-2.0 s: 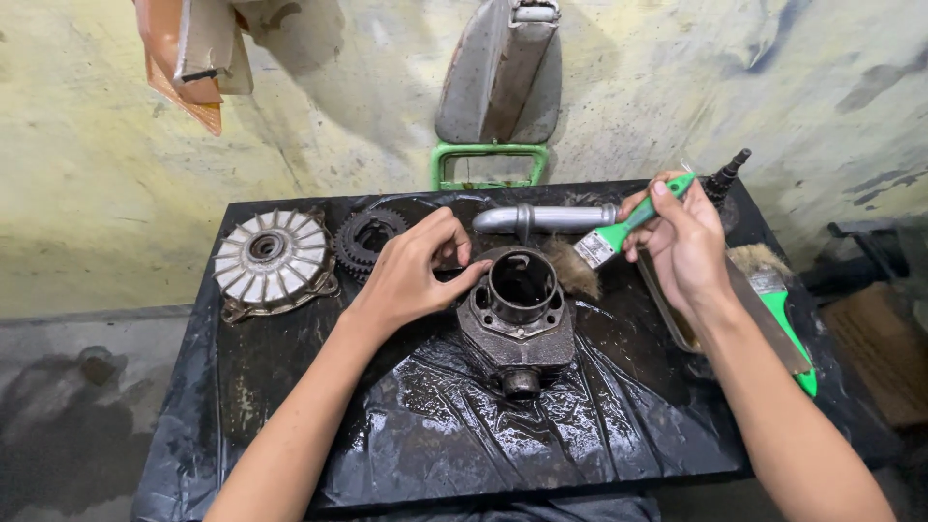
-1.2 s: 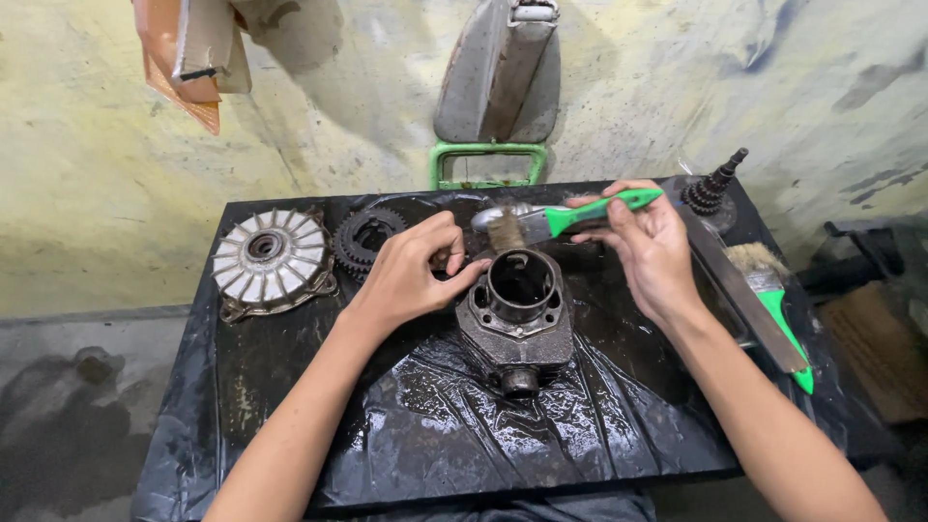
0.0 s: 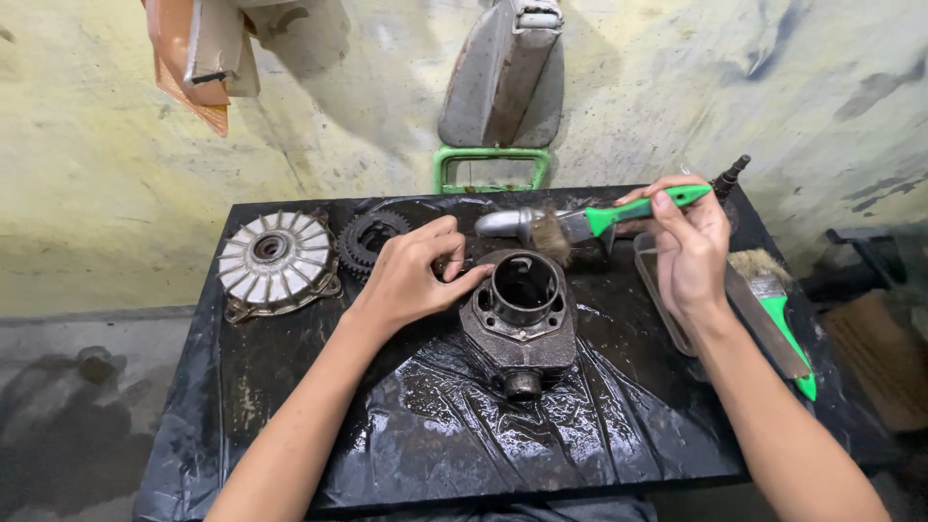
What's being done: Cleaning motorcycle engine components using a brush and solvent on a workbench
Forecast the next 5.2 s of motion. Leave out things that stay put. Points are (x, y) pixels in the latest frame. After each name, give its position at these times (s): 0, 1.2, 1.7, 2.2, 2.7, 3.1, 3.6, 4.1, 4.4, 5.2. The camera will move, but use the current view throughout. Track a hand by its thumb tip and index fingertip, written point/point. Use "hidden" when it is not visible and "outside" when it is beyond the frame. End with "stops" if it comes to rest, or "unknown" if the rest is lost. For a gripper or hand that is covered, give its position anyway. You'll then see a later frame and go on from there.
green-handled paintbrush: (609, 216) (605, 218) (634, 236) (638, 241) (625, 234) (613, 230) (627, 232) (547, 228) (563, 219) (491, 238)
left hand: (486, 270)/(443, 274) (485, 280)/(431, 288) (485, 279)/(432, 289) (485, 279)/(431, 288) (484, 278)/(432, 289) (485, 278)/(431, 289) (485, 277)/(429, 289) (484, 283)/(428, 294) (440, 229)/(421, 259) (378, 216)/(396, 247)
right hand: (659, 191)/(651, 193) (644, 205)/(665, 179) (676, 209)/(694, 181) (684, 205)/(700, 181) (672, 207)/(685, 188) (659, 208)/(670, 192) (675, 205)/(688, 197) (590, 215)/(599, 203) (606, 199)/(617, 189) (506, 221)/(510, 207)

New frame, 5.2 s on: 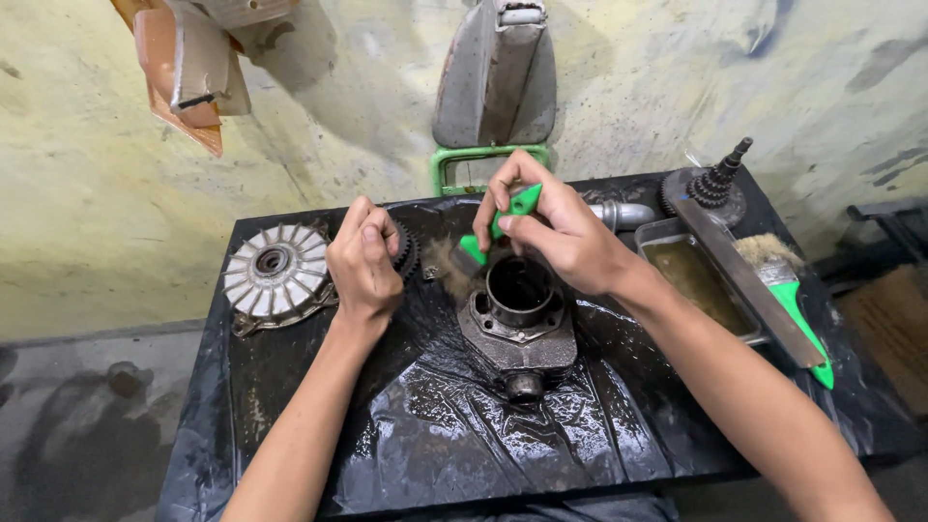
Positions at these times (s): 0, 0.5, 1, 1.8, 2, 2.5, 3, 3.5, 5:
green-handled paintbrush: (480, 242) (481, 237) (578, 212) (606, 220) (596, 215) (655, 306) (662, 317) (649, 325) (541, 413)
left hand: (368, 226)/(391, 255) (370, 224)/(390, 255) (377, 225)/(392, 256) (388, 230)/(399, 258) (392, 232)/(400, 260) (384, 233)/(401, 260) (387, 233)/(403, 260) (391, 237)/(407, 261) (397, 238)/(409, 257)
right hand: (495, 224)/(497, 210) (500, 211)/(503, 200) (600, 176)/(605, 168) (645, 180)/(656, 168) (638, 185)/(651, 171) (706, 284)/(724, 269) (718, 322)/(750, 317) (704, 334)/(725, 333) (535, 475)/(533, 460)

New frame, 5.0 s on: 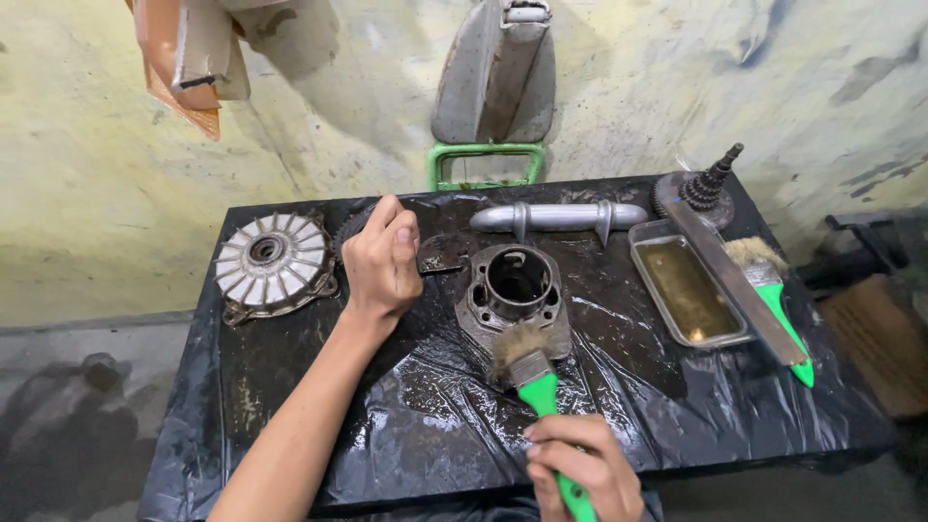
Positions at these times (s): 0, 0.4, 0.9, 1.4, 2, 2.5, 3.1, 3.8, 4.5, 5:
green-handled paintbrush: (542, 403) (548, 399) (607, 382) (583, 365) (496, 324) (596, 347) (494, 314) (622, 359) (518, 326) (589, 362)
left hand: (401, 228)/(410, 249) (401, 230)/(410, 247) (400, 229)/(410, 245) (399, 229)/(409, 250) (402, 229)/(412, 252) (400, 229)/(410, 249) (380, 219)/(399, 253) stops
right hand: (537, 464)/(533, 449) (574, 452)/(578, 438) (657, 423)/(646, 417) (635, 396)/(618, 393) (528, 352)/(515, 347) (654, 363)/(644, 359) (525, 349)/(512, 343) (674, 392)/(661, 387) (556, 351)/(545, 350) (646, 396)/(632, 387)

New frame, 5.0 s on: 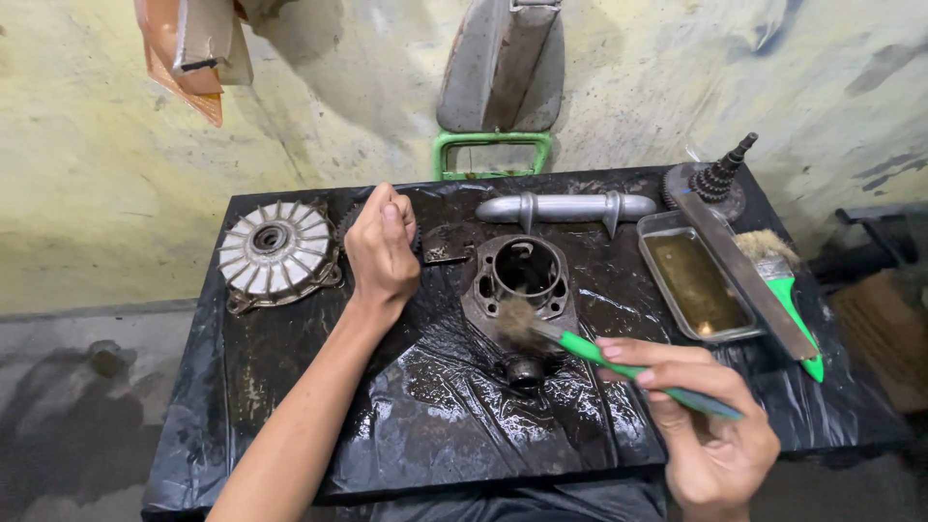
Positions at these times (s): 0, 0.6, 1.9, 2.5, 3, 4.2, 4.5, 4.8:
green-handled paintbrush: (599, 355) (534, 339) (482, 375) (496, 400) (499, 413) (474, 365) (544, 380) (666, 372)
right hand: (657, 391)/(642, 381) (585, 373)/(568, 366) (547, 427)/(499, 429) (525, 468)/(512, 474) (520, 470)/(502, 489) (539, 426)/(487, 433) (595, 410)/(584, 416) (728, 393)/(731, 380)

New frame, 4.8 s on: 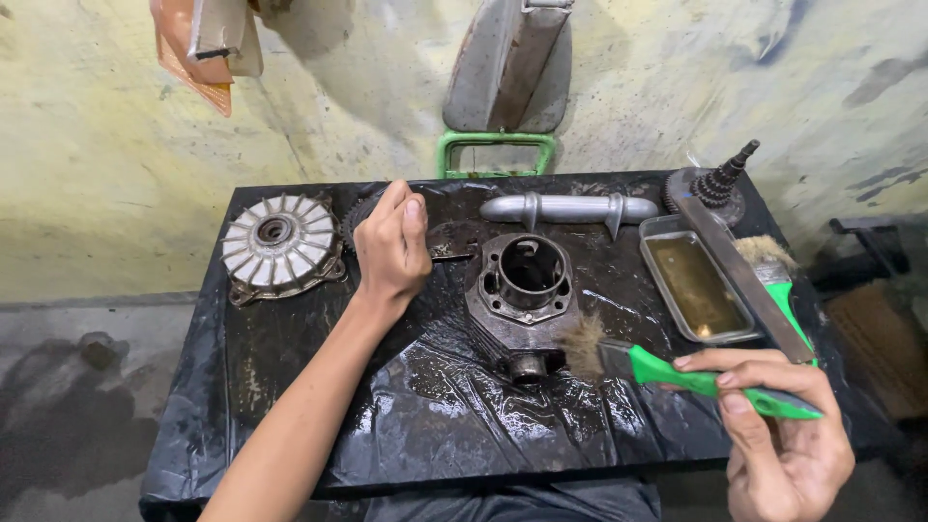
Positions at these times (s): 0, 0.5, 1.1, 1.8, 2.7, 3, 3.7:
green-handled paintbrush: (668, 373) (691, 362) (661, 349) (664, 290) (597, 273) (624, 306) (620, 280)
right hand: (729, 394)/(733, 382) (748, 381)/(751, 378) (732, 345)/(728, 337) (724, 281)/(735, 276) (606, 290)/(600, 259) (633, 329)/(621, 304) (638, 299)/(617, 274)

